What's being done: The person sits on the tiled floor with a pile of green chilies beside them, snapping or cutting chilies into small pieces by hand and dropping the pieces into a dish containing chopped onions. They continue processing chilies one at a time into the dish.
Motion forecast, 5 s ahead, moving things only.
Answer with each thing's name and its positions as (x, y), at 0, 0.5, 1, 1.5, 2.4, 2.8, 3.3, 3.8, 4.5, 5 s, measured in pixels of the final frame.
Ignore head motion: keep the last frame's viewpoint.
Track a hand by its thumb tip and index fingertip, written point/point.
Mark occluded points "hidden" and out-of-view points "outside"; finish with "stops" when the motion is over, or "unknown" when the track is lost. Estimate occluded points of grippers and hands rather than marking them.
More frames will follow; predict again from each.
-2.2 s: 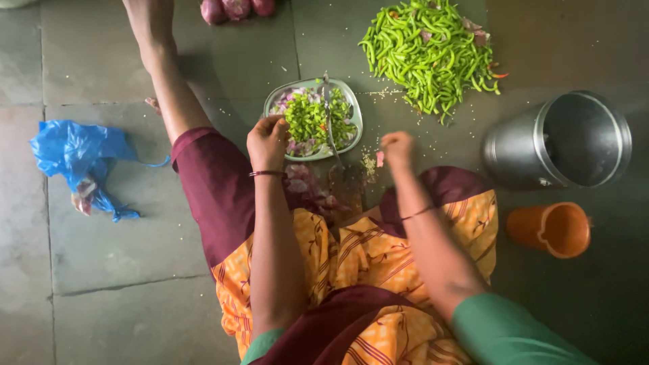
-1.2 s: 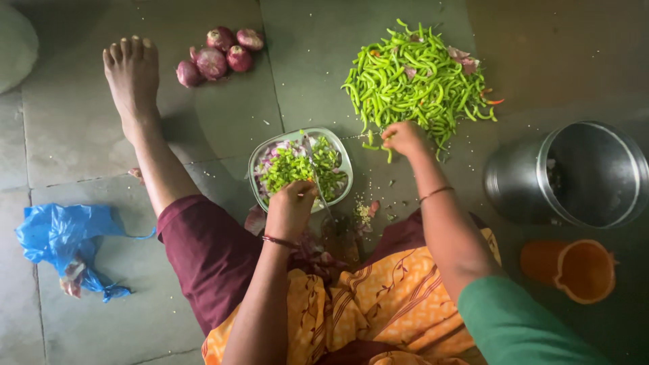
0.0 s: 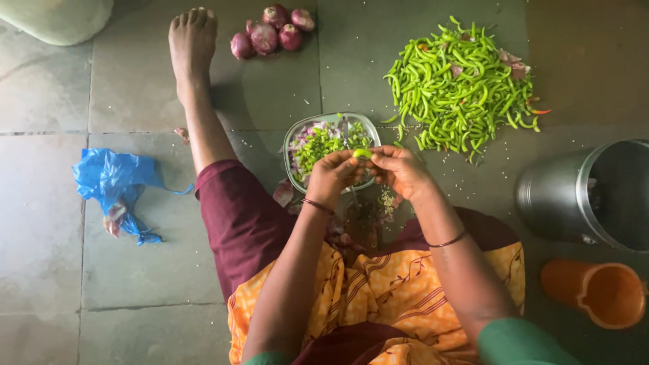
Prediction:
green chili: (362, 154) (357, 157) (362, 152) (364, 145) (360, 148) (362, 154) (361, 156) (348, 167) hidden hidden
left hand: (353, 158)/(357, 152) (359, 153)/(356, 151) (365, 149)/(361, 149) (361, 140)/(351, 136) (356, 139)/(352, 135) (366, 151)/(359, 146) (360, 150)/(357, 147) (350, 165)/(346, 160) (331, 148)/(326, 138) (319, 146)/(319, 141)
right hand: (377, 155)/(369, 152) (360, 156)/(355, 147) (360, 145)/(358, 141) (362, 140)/(362, 132) (358, 140)/(356, 133) (356, 148)/(354, 140) (354, 151)/(353, 144) (344, 159)/(343, 154) (420, 139)/(416, 138) (395, 120)/(389, 115)

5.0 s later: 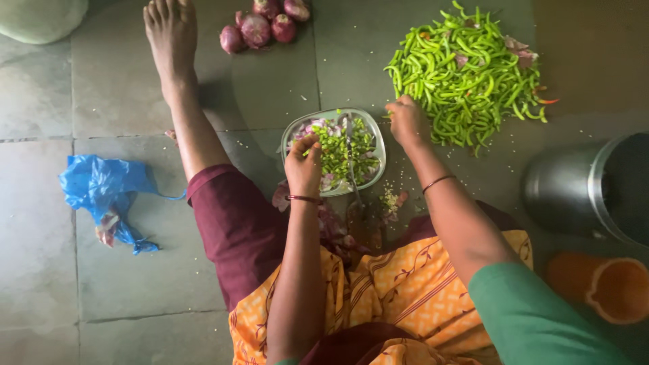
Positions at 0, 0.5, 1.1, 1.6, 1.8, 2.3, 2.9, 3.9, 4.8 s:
green chili: (389, 114) (368, 149) (346, 162) (348, 163) (347, 148) (347, 143) hidden hidden hidden
green chili: hidden hidden hidden hidden hidden hidden (412, 128) (397, 155) (349, 147)
left hand: (318, 142)/(317, 137) (346, 151)/(346, 147) (341, 158)/(338, 152) (344, 159)/(341, 153) (342, 150)/(337, 138) (338, 149)/(331, 135) (327, 143)/(324, 137) (361, 161)/(359, 156) (342, 146)/(340, 132)
right hand: (395, 113)/(388, 108) (368, 138)/(365, 131) (340, 149)/(339, 146) (341, 150)/(340, 147) (349, 142)/(345, 136) (352, 141)/(349, 133) (406, 119)/(405, 117) (388, 142)/(388, 139) (349, 138)/(345, 132)

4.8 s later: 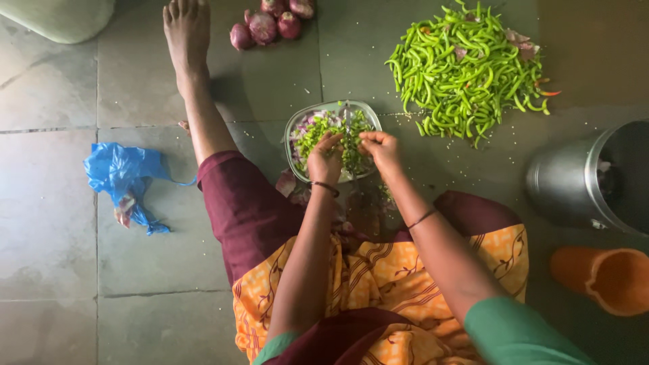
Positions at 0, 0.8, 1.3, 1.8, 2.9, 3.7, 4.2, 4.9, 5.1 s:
green chili: hidden hidden (426, 125) (380, 142) (386, 136) (405, 130) (396, 127) (357, 157) (357, 154)
left hand: (345, 139)/(343, 126) (329, 136)/(324, 125) (325, 132)/(322, 126) (370, 152)/(373, 151) (320, 151)/(315, 150) (314, 144)/(292, 137) (316, 142)/(307, 137) (356, 147)/(351, 143) (357, 151)/(354, 146)
right hand: (352, 131)/(349, 126) (404, 107)/(402, 99) (425, 128)/(430, 121) (385, 133)/(382, 132) (372, 143)/(372, 118) (401, 133)/(408, 129) (392, 132)/(394, 122) (353, 152)/(348, 144) (355, 150)/(351, 143)

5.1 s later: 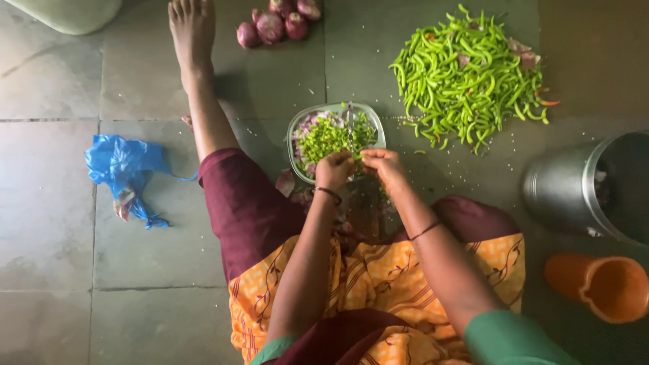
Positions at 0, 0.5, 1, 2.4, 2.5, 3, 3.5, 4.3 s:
green chili: (358, 156) (354, 157) (353, 142) (350, 163) (350, 161) (346, 165) hidden hidden
left hand: (357, 153)/(355, 148) (355, 155)/(352, 149) (341, 143)/(342, 133) (354, 156)/(351, 151) (349, 156)/(347, 151) (350, 160)/(347, 155) (330, 140)/(325, 127) (330, 134)/(329, 129)
right hand: (356, 152)/(352, 145) (353, 149)/(352, 142) (354, 133)/(353, 128) (345, 153)/(341, 146) (343, 150)/(342, 144) (342, 154)/(340, 149) (394, 116)/(391, 111) (447, 115)/(446, 113)

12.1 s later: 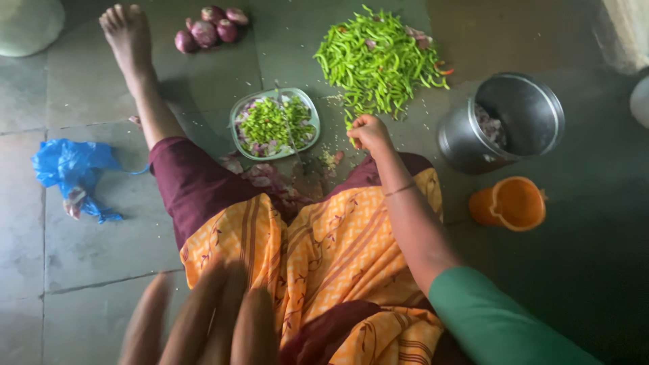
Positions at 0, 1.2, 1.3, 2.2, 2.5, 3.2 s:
green chili: (352, 135) (298, 139) (298, 140) (298, 127) (300, 142) (298, 142)
left hand: (211, 75)/(197, 43) (300, 135)/(301, 136) (300, 136)/(301, 137) (291, 129)/(289, 120) (298, 140)/(297, 134) (296, 140)/(294, 134)
right hand: (342, 127)/(349, 123) (294, 133)/(288, 129) (295, 134)/(291, 131) (295, 117)/(294, 110) (296, 134)/(291, 126) (294, 136)/(289, 131)

